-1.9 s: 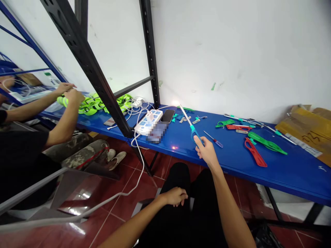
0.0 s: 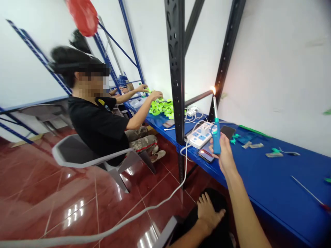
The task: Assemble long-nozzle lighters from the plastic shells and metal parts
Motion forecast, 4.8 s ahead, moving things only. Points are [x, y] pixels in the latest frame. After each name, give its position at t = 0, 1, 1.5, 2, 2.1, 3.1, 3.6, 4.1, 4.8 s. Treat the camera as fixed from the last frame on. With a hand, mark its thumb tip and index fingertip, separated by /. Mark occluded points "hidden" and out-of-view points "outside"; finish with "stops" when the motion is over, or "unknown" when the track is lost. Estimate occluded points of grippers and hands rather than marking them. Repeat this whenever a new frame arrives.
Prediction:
blue long-nozzle lighter: [217, 125] [263, 151] outside outside outside outside outside outside outside
left hand: [225, 209]/[205, 192] [221, 204]/[204, 189] stops
right hand: [221, 133]/[214, 132] [256, 164]/[252, 167] outside unknown

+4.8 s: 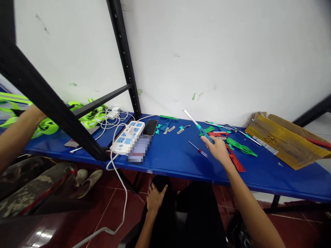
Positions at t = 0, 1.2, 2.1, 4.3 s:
blue long-nozzle lighter: [200, 129] [190, 142] [182, 150] hidden
left hand: [165, 185]/[152, 183] [165, 185]/[152, 183] [164, 183]/[151, 182] [165, 177]/[154, 178]
right hand: [204, 135]/[211, 146] [193, 149]/[196, 155] [187, 155]/[184, 148] unknown

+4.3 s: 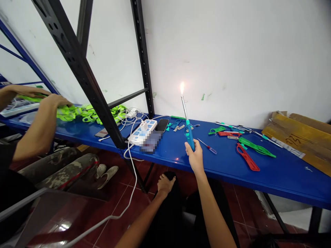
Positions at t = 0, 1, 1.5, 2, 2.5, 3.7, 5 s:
blue long-nozzle lighter: hidden [183, 129] [198, 130] [191, 134] [189, 135] [189, 138] hidden

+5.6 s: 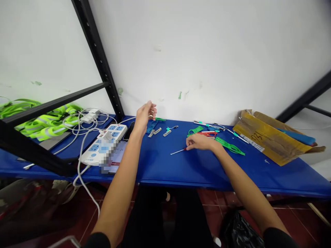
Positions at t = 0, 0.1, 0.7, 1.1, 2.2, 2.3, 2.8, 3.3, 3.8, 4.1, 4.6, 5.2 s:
small screwdriver: [182, 150] [188, 151] [195, 151] stops
green plastic lighter shell: [195, 131] [195, 131] [195, 131] [195, 131] [178, 135] [178, 134] [176, 136] [175, 137] [174, 139] [188, 130] [204, 133] [204, 133]
red plastic lighter shell: [208, 134] [208, 134] [208, 134] [208, 134] [208, 134] [208, 134] [208, 134] [200, 135] [195, 136] [212, 131] stops
metal nozzle tube with teal collar: [209, 132] [209, 132] hidden hidden [191, 133] [192, 130] [189, 124] [181, 128] [158, 123] [160, 127] [161, 129] [159, 138]
small black igniter with wire: [175, 127] [175, 127] [175, 127] [175, 127] [175, 127] [175, 127] [175, 127] [175, 127] [175, 127] [175, 127] [181, 131] [185, 132]
left hand: [149, 102]/[158, 108] [157, 104]/[161, 111] [175, 124]/[175, 125] [194, 147]/[194, 140] [185, 135]/[184, 137] [183, 133]/[183, 135] [187, 133]/[185, 128] [180, 129]/[183, 122] [162, 118]/[164, 117] [169, 122]/[169, 126] [171, 127]/[170, 128] [169, 138]/[168, 139]
right hand: [186, 151]/[189, 150] [188, 145]/[191, 144] [203, 130]/[202, 131] [206, 131]/[203, 129] [196, 132]/[194, 132] [196, 129]/[194, 130] [192, 121]/[191, 120] [180, 129]/[181, 127] [173, 142]/[172, 142] [188, 128]/[185, 126] [181, 132]/[180, 132] [186, 135]/[185, 134]

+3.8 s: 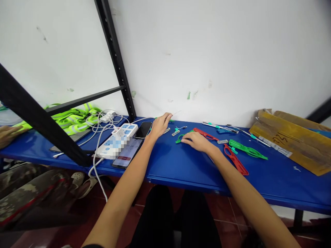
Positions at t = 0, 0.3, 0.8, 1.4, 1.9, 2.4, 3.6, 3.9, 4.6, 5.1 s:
green plastic lighter shell: [182, 138] [198, 129] [212, 130] stops
red plastic lighter shell: [205, 134] [224, 131] stops
metal nozzle tube with teal collar: [167, 121] [168, 124] [170, 127] [168, 137] [164, 140] [165, 138] [169, 139] [162, 140] [162, 143] [162, 143]
small black igniter with wire: [184, 127] [184, 127] [190, 131] [195, 132] [194, 132] [195, 133] [194, 137] [196, 129] [194, 130] [192, 133]
left hand: [171, 116]/[172, 116] [177, 120]/[177, 124] [180, 125]/[179, 127] [177, 137]/[176, 138] [174, 140]/[171, 137] [173, 137]/[172, 138] [180, 134]/[177, 133] [185, 133]/[181, 133] [183, 137]/[186, 137] [189, 137]/[190, 139]
right hand: [181, 141]/[181, 141] [197, 128]/[195, 126] [190, 132]/[189, 133] [195, 135]/[194, 134] [195, 135]/[193, 133] [195, 136]/[194, 136] [198, 138]/[197, 139] [198, 131]/[196, 130] [193, 129]/[194, 130] [193, 133]/[194, 132]

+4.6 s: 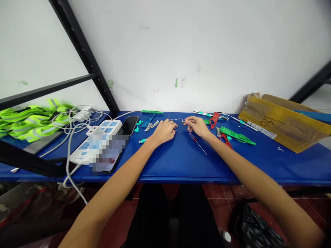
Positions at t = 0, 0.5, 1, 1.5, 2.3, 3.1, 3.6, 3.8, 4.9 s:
left hand: [173, 130]/[177, 129] [180, 129]/[181, 131] [180, 127]/[180, 128] [180, 126]/[180, 127] [179, 128]/[180, 129] [179, 127]/[180, 128] [180, 125]/[180, 126] [180, 126]/[181, 127] [181, 128]/[182, 129]
right hand: [183, 120]/[184, 121] [183, 125]/[184, 123] [182, 124]/[183, 124] [182, 124]/[183, 126] [182, 126]/[183, 126] [182, 125]/[183, 125] [184, 125]/[185, 125] [185, 127]/[183, 126] [185, 128]/[184, 130]

